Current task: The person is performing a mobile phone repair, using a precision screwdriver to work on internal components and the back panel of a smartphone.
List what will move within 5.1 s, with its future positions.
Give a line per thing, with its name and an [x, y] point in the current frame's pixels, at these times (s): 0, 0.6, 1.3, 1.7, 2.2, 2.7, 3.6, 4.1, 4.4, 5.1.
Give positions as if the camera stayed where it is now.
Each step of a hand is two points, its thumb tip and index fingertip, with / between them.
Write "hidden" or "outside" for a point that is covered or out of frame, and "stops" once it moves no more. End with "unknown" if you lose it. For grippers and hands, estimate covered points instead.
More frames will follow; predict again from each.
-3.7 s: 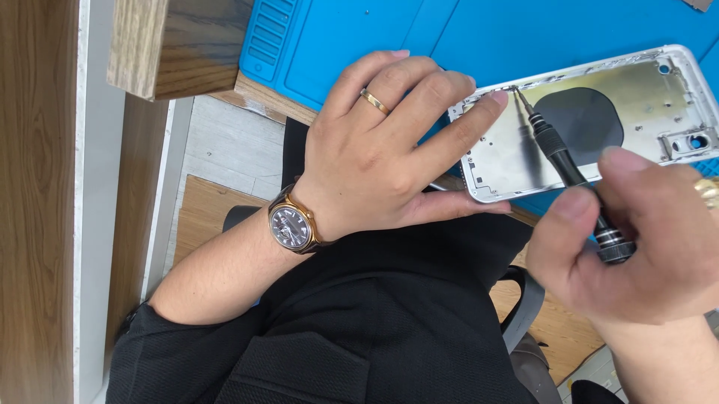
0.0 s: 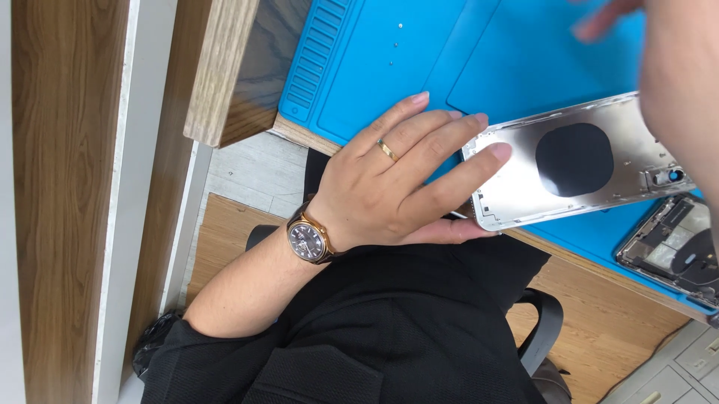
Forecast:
white phone back housing: [579, 160] [608, 154] [605, 156] [614, 154] [622, 151] [622, 150] [612, 151] [631, 155] [683, 173] [673, 166]
black precision screwdriver: hidden [571, 172] [548, 182] [538, 180] [559, 200] [567, 199] [555, 201] [539, 167] hidden hidden
left hand: [488, 244]/[501, 152] [501, 220]/[476, 151] [503, 222]/[477, 153] [501, 224]/[478, 154] [506, 222]/[477, 154] [501, 207]/[485, 150] [497, 202]/[483, 147] [501, 214]/[490, 151] [528, 226]/[525, 158] [516, 200]/[523, 157]
right hand: [585, 51]/[607, 25] [562, 194]/[588, 185] [549, 215]/[563, 201] [540, 220]/[550, 192] [545, 214]/[576, 160] [563, 212]/[604, 136] [535, 212]/[574, 119] [575, 196]/[552, 148] [587, 220]/[604, 177] [622, 202]/[655, 116]

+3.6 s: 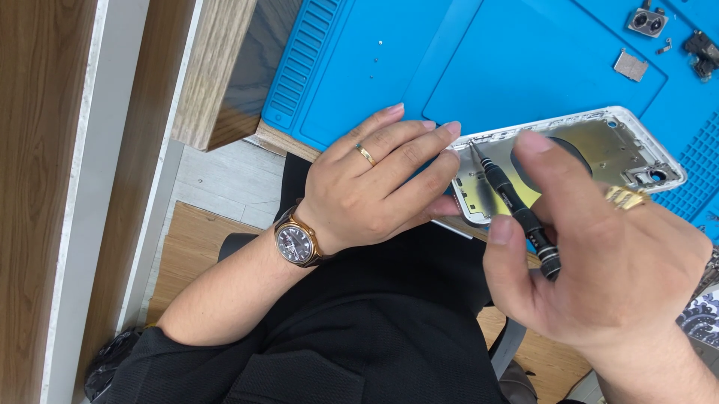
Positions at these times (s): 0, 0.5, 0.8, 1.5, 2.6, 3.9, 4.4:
white phone back housing: [562, 164] [576, 167] [617, 183] [610, 177] [602, 158] [540, 132] [529, 115]
black precision screwdriver: [517, 208] [503, 177] hidden hidden [515, 178] [510, 183] [517, 192]
left hand: [468, 208]/[455, 159] [472, 218]/[461, 162] [495, 229]/[491, 169] [484, 206]/[489, 168] [467, 169]/[475, 158] [447, 148]/[446, 147] [445, 138]/[442, 137]
right hand: [500, 217]/[531, 135] [533, 203]/[513, 160] [543, 222]/[555, 185] [570, 207]/[592, 135] [536, 169]/[545, 121] [534, 200]/[561, 122] [507, 202]/[574, 145]

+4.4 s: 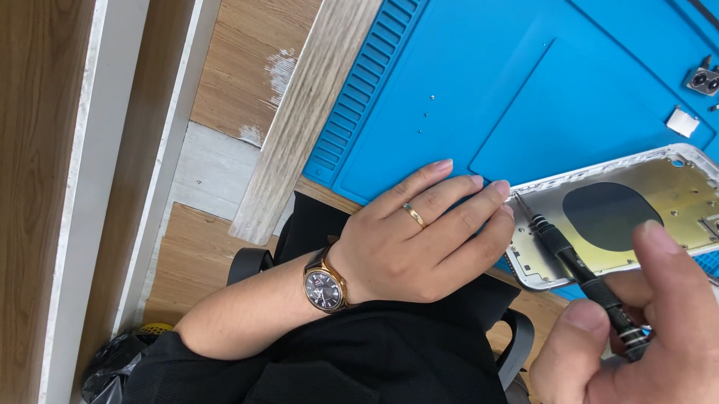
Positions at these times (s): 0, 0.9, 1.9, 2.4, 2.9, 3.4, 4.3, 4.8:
white phone back housing: [618, 215] [616, 215] [616, 216] [618, 218] [634, 223] [609, 186] [580, 224] [577, 227]
black precision screwdriver: [582, 275] [567, 270] [562, 256] [555, 255] hidden hidden hidden hidden
left hand: [513, 223]/[507, 217] [512, 228]/[505, 216] [512, 226]/[508, 216] [508, 229]/[508, 217] [549, 259]/[554, 234] [598, 252]/[601, 251] [570, 278]/[608, 257] [576, 319]/[646, 257]
right hand: [575, 291]/[646, 229] [567, 282]/[599, 229] [573, 274]/[616, 198] [578, 271]/[613, 196] [626, 301]/[656, 196] outside outside unknown

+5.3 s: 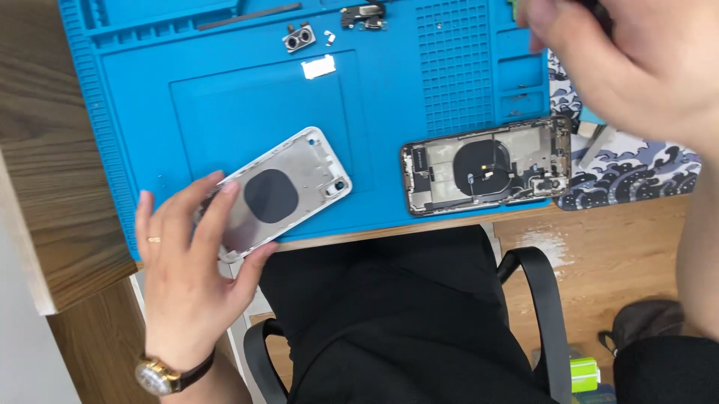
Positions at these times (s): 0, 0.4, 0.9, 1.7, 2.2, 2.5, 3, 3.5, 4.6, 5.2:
white phone back housing: [274, 193] [267, 187] [267, 187] [265, 187] [273, 179] [134, 21] [146, 58] stops
black precision screwdriver: hidden [655, 169] [605, 184] [575, 178] [574, 182] [574, 185] [563, 196] [398, 128] hidden [574, 77]
dark phone chassis with components: [485, 166] [485, 166] [472, 172] [454, 185] [453, 187] [453, 189] [423, 193] [357, 166] [390, 125] [390, 125]
left hand: [273, 241]/[235, 186] [408, 232]/[389, 168] [428, 223]/[413, 145] [301, 227]/[258, 172] [275, 224]/[224, 127] [173, 60]/outside [374, 253]/[368, 198] [378, 251]/[324, 183] [332, 203]/[308, 169] [338, 185]/[320, 161]

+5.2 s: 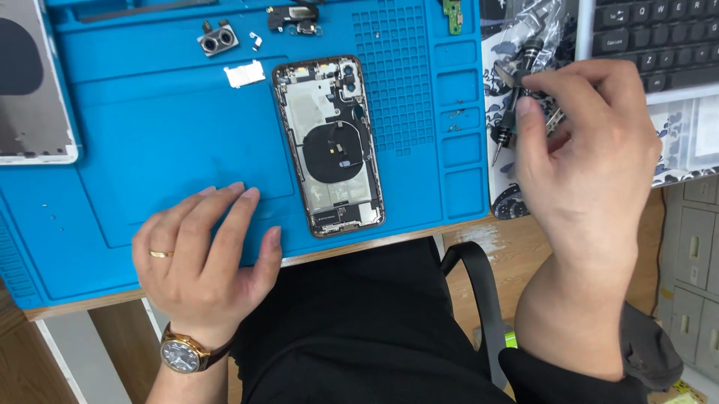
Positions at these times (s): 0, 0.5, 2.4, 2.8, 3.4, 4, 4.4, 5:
blue precision screwdriver: hidden hidden outside [387, 103] [366, 253] [350, 254] [359, 266] [344, 265]
left hand: [276, 225]/[255, 197] [264, 242]/[244, 212] [268, 229]/[250, 203] [271, 222]/[255, 197] [287, 245]/[264, 209] [276, 242]/[260, 203] [305, 255]/[261, 215] [291, 276]/[257, 236]
right hand: [530, 101]/[526, 86] [405, 155]/[396, 127] outside [527, 106]/[483, 57] [359, 271]/[353, 237] [356, 271]/[349, 237] [327, 266]/[323, 233] [301, 278]/[311, 270]

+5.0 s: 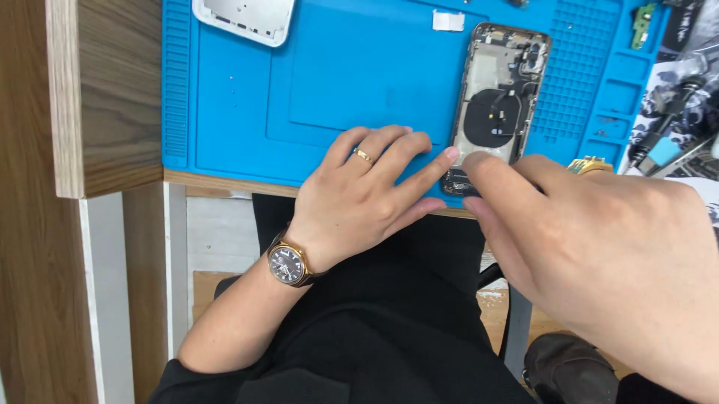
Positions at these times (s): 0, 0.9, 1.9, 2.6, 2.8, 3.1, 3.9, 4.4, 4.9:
blue precision screwdriver: [509, 206] [492, 197] [290, 145] [545, 203] [589, 205] [551, 197] [507, 178] hidden hidden
left hand: [450, 203]/[451, 150] [450, 200]/[445, 145] [250, 173]/[189, 165] [269, 168]/[202, 148] [275, 162]/[225, 137] [280, 158]/[231, 125] [269, 161]/[198, 133] [275, 174]/[206, 145] [277, 175]/[210, 143]
right hand: [482, 200]/[499, 194] [490, 218]/[495, 188] [270, 140]/[280, 134] [546, 211]/[554, 196] [566, 203]/[564, 191] [529, 195]/[540, 178] [493, 204]/[512, 157] [550, 209]/[498, 190] [527, 221]/[496, 181]

